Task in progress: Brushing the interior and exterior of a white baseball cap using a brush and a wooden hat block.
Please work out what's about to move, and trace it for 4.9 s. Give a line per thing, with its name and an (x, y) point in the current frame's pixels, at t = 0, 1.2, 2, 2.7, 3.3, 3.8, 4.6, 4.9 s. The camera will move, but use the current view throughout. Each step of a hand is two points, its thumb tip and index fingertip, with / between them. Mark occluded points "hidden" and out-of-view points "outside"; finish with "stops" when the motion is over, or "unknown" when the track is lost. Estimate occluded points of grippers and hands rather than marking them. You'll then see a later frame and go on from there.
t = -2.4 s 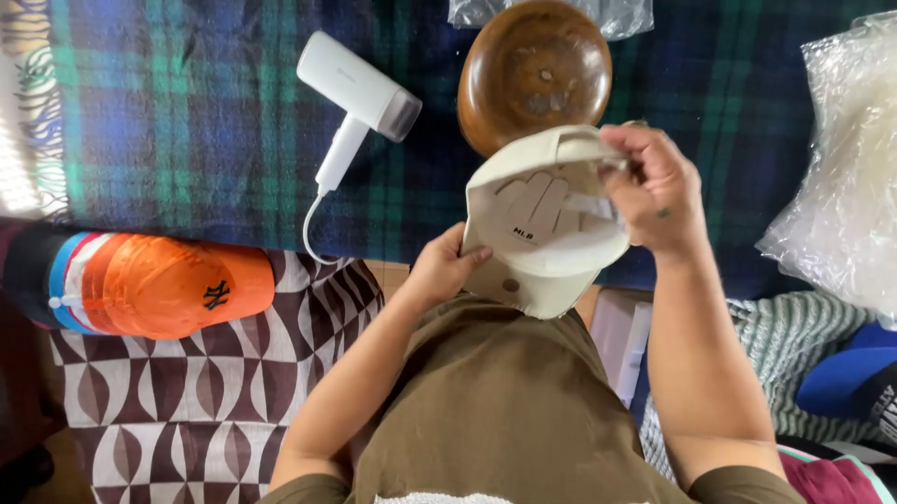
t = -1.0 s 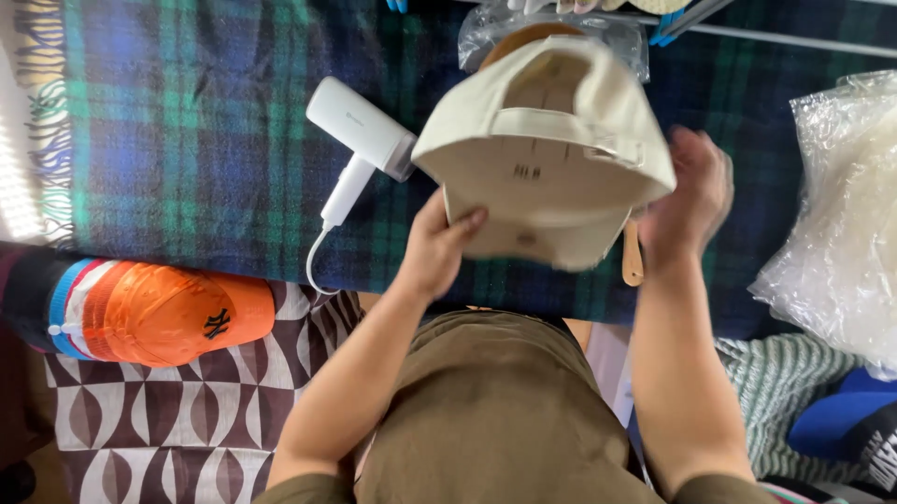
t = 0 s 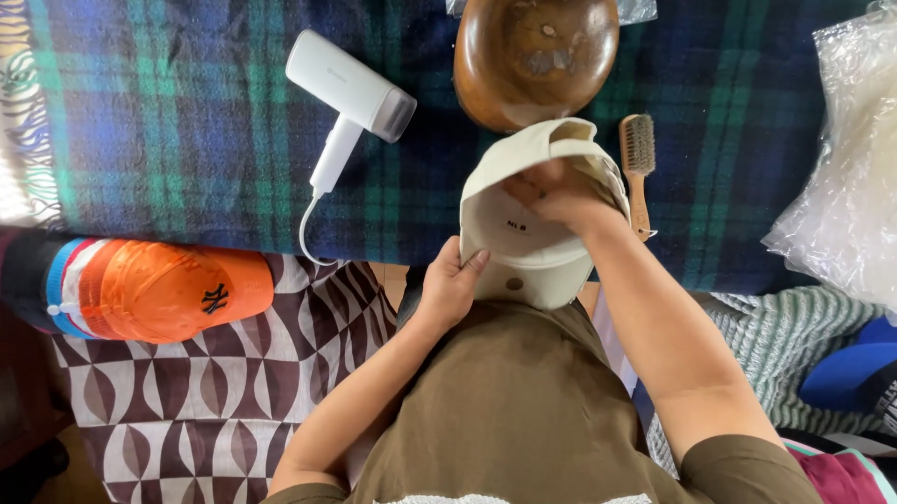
cream white baseball cap: (540, 217) (411, 217) (419, 220) (427, 226) (424, 228) (425, 227) (440, 176) (444, 156)
white MLB cardboard cap insert: (512, 217) (616, 173) (521, 135) (513, 134) (522, 137) (525, 141) (542, 130) (535, 119)
left hand: (482, 250)/(478, 258) (386, 269)/(387, 259) (384, 264)/(391, 267) (393, 264)/(394, 272) (391, 263)/(393, 268) (393, 260)/(395, 265) (416, 218)/(419, 223) (419, 196)/(422, 205)
right hand: (505, 177)/(518, 161) (673, 170)/(693, 117) (588, 134)/(579, 144) (542, 144)/(591, 94) (571, 116)/(599, 117) (567, 158)/(614, 123) (507, 133)/(601, 78) (503, 123)/(592, 77)

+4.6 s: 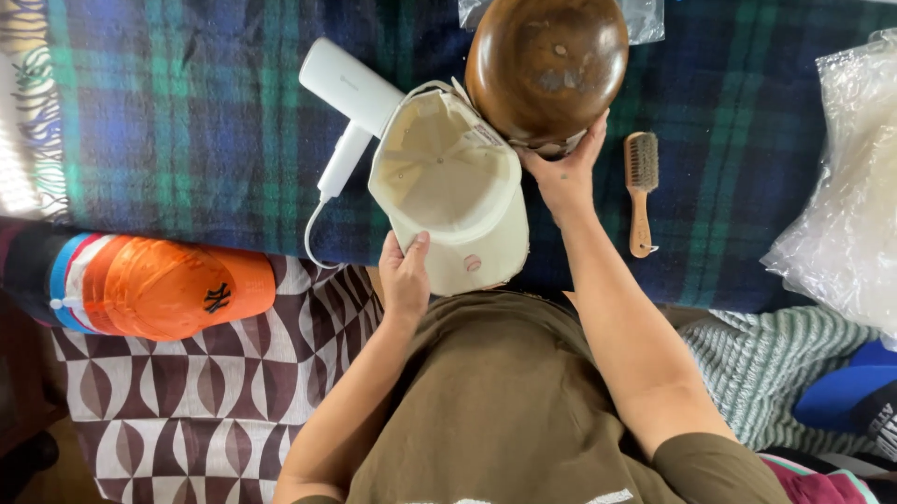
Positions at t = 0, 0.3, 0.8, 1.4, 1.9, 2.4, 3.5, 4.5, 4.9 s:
cream white baseball cap: (448, 189) (453, 169) (452, 204) (385, 217) (509, 237) (550, 188) (578, 192) stops
white MLB cardboard cap insert: (549, 147) (541, 129) (541, 131) (491, 167) stops
wooden bristle brush: (641, 188) (641, 188) (641, 188) (648, 175) (699, 197) (594, 241) (588, 275) (575, 274) (661, 246)
left hand: (423, 229)/(426, 234) (428, 208)/(429, 217) (420, 241)/(420, 251) (340, 288)/(339, 292) (436, 285)/(431, 284) (483, 236)/(484, 216) (520, 266)/(506, 199) (501, 273)/(500, 205) (508, 271)/(509, 206)
right hand: (515, 148)/(609, 99) (511, 138)/(600, 97) (524, 147)/(625, 91) (631, 211)/(655, 200) (676, 234)/(693, 228) (617, 304)/(623, 268) (607, 327)/(599, 302) (608, 323)/(593, 303) (660, 297)/(665, 268)

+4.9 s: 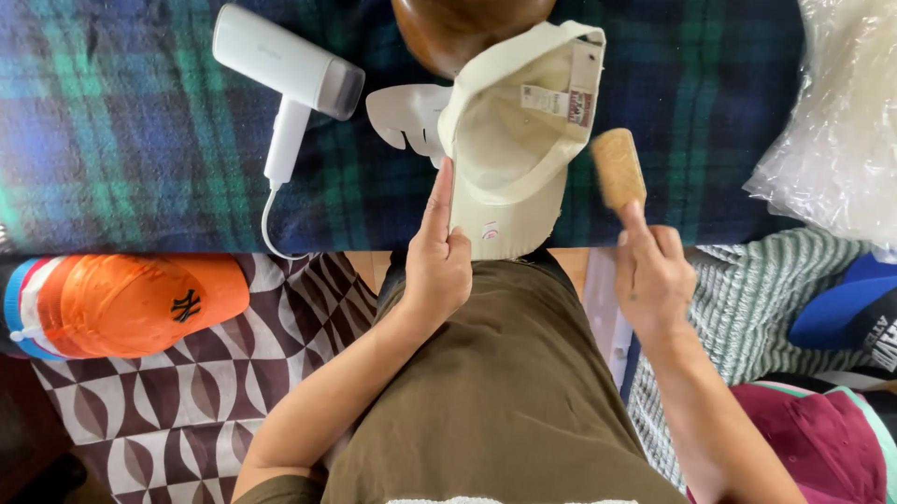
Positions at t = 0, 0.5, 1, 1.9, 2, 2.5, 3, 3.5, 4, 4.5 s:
cream white baseball cap: (516, 137) (512, 122) (557, 159) (517, 238) (528, 236) (532, 247) (547, 229) (524, 235) (516, 237) (525, 225)
wooden bristle brush: (622, 182) (572, 209) (702, 162) (513, 187) (597, 123) (532, 184) (502, 240) (548, 205) (563, 145) (561, 157)
left hand: (456, 235)/(442, 162) (453, 223)/(433, 149) (451, 196)/(444, 129) (454, 231)/(445, 166) (457, 234)/(451, 170) (480, 260)/(480, 177) (472, 261)/(470, 179) (465, 259)/(465, 183) (473, 276)/(480, 192) (460, 251)/(461, 189)
right hand: (628, 238)/(629, 205) (610, 255)/(590, 229) (668, 197)/(705, 216) (542, 214)/(558, 208) (595, 167)/(622, 171) (560, 218)/(578, 216) (524, 271)/(548, 256) (557, 231)/(575, 232) (563, 196)/(594, 190) (584, 200)/(597, 212)

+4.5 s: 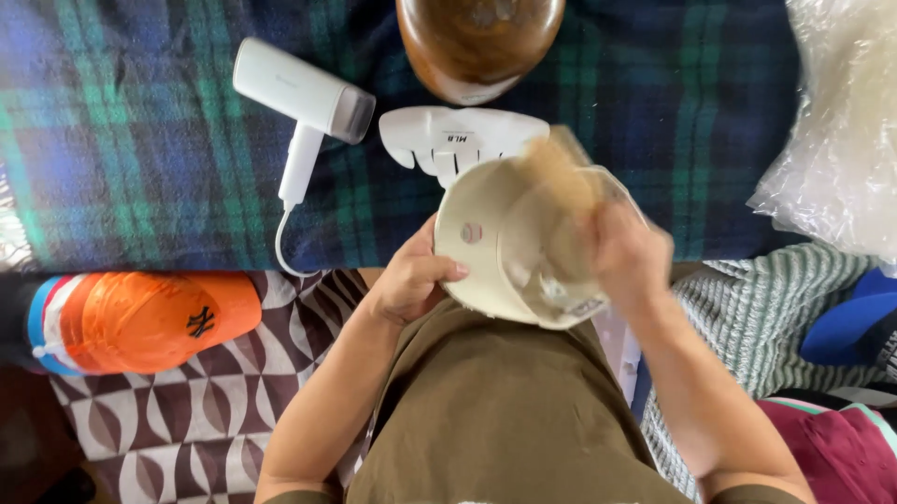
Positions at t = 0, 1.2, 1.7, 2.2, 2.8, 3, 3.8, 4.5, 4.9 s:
cream white baseball cap: (533, 245) (520, 179) (483, 179) (464, 190) (480, 181) (473, 188) (485, 186) (461, 184) (481, 207)
wooden bristle brush: (568, 179) (578, 186) (487, 230) (510, 212) (507, 224) (519, 194) (577, 170) (495, 230) (645, 156)
left hand: (470, 270)/(471, 210) (449, 241)/(449, 226) (422, 244)/(418, 225) (408, 240)/(400, 220) (425, 245)/(417, 229) (418, 249)/(408, 233) (410, 236)/(398, 217) (411, 233)/(398, 213) (438, 171)/(438, 134)
right hand: (590, 221)/(603, 232) (585, 224)/(596, 195) (515, 273)/(518, 250) (530, 251)/(535, 233) (533, 254)/(529, 238) (524, 225)/(531, 210) (594, 212)/(602, 192) (520, 267)/(524, 247) (604, 204)/(656, 208)

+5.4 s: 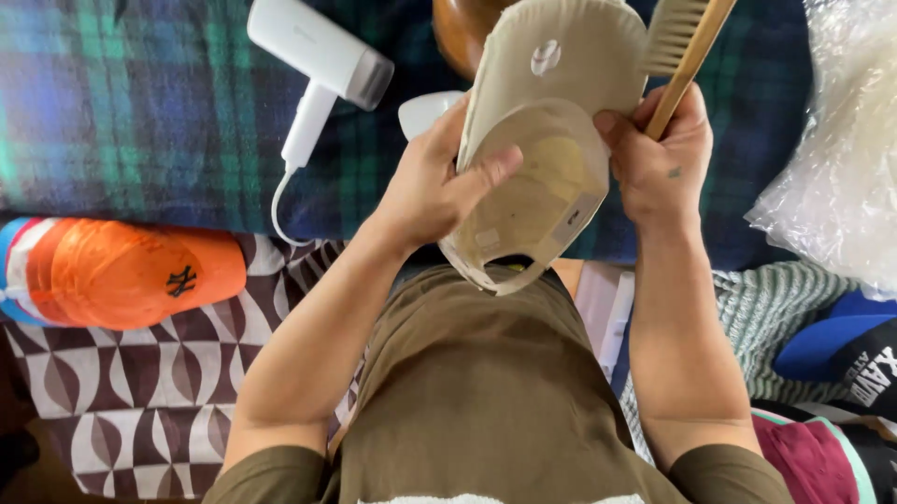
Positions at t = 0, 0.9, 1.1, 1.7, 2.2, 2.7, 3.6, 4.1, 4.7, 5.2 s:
cream white baseball cap: (540, 147) (528, 155) (540, 131) (511, 133) (514, 164) (531, 125) (533, 145) (542, 141) (508, 125) (497, 156)
wooden bristle brush: (684, 59) (523, 199) (505, 219) (510, 238) (512, 211) (526, 213) (491, 242) (541, 167) (529, 204) (534, 178)
left hand: (514, 150)/(511, 94) (497, 135)/(518, 101) (508, 120)/(519, 79) (474, 108)/(483, 76) (488, 120)/(499, 121) (496, 101)/(517, 79) (491, 138)/(496, 92) (490, 149)/(501, 96) (449, 172)/(437, 130) (455, 209)/(426, 176)
right hand: (604, 114)/(649, 123) (552, 237)/(543, 203) (524, 250)/(506, 222) (562, 264)/(544, 237) (581, 246)/(528, 218) (557, 269)/(554, 242) (546, 263)/(522, 254) (567, 214)/(562, 179) (560, 259)/(565, 222) (546, 221)/(551, 205)

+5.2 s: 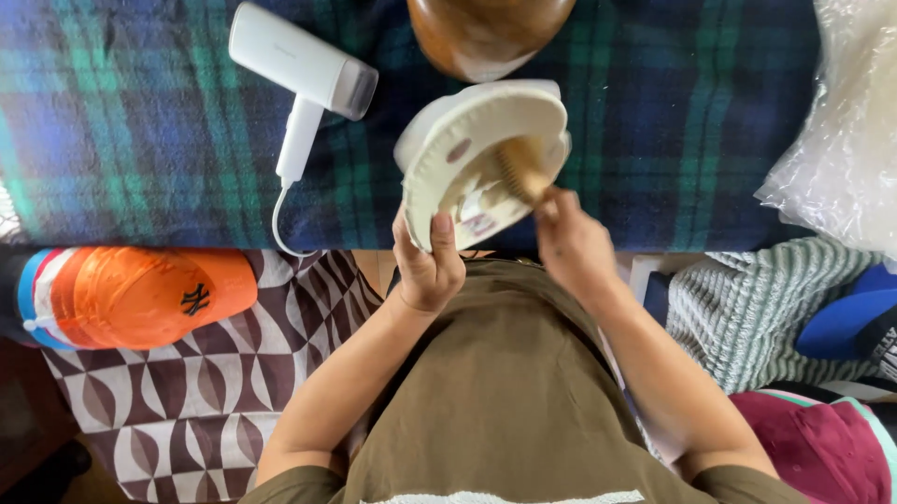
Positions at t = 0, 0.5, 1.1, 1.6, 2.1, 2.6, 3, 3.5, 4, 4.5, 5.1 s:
cream white baseball cap: (481, 161) (488, 159) (491, 117) (497, 151) (576, 198) (631, 185) (575, 155) (555, 173) (556, 177) (569, 169) (546, 184)
wooden bristle brush: (527, 174) (549, 190) (498, 189) (717, 116) (725, 70) outside (688, 212) (618, 128) (600, 131) (530, 192) (592, 150)
left hand: (444, 216)/(410, 187) (442, 202)/(401, 180) (433, 171)/(401, 129) (403, 185)/(383, 152) (456, 241)/(439, 210) (535, 232)/(528, 159) (517, 219)/(501, 171) (482, 244)/(474, 174) (484, 248)/(478, 171) (495, 252)/(490, 170) (483, 258)/(487, 174)
right hand: (542, 216)/(547, 200) (565, 238)/(568, 212) (540, 247)/(538, 212) (616, 197)/(691, 183) (718, 146)/(775, 135) (883, 112)/(834, 140) (721, 275)/(726, 231) (623, 173)/(634, 147) (616, 187)/(619, 166) (551, 246)/(554, 216) (594, 179)/(602, 147)

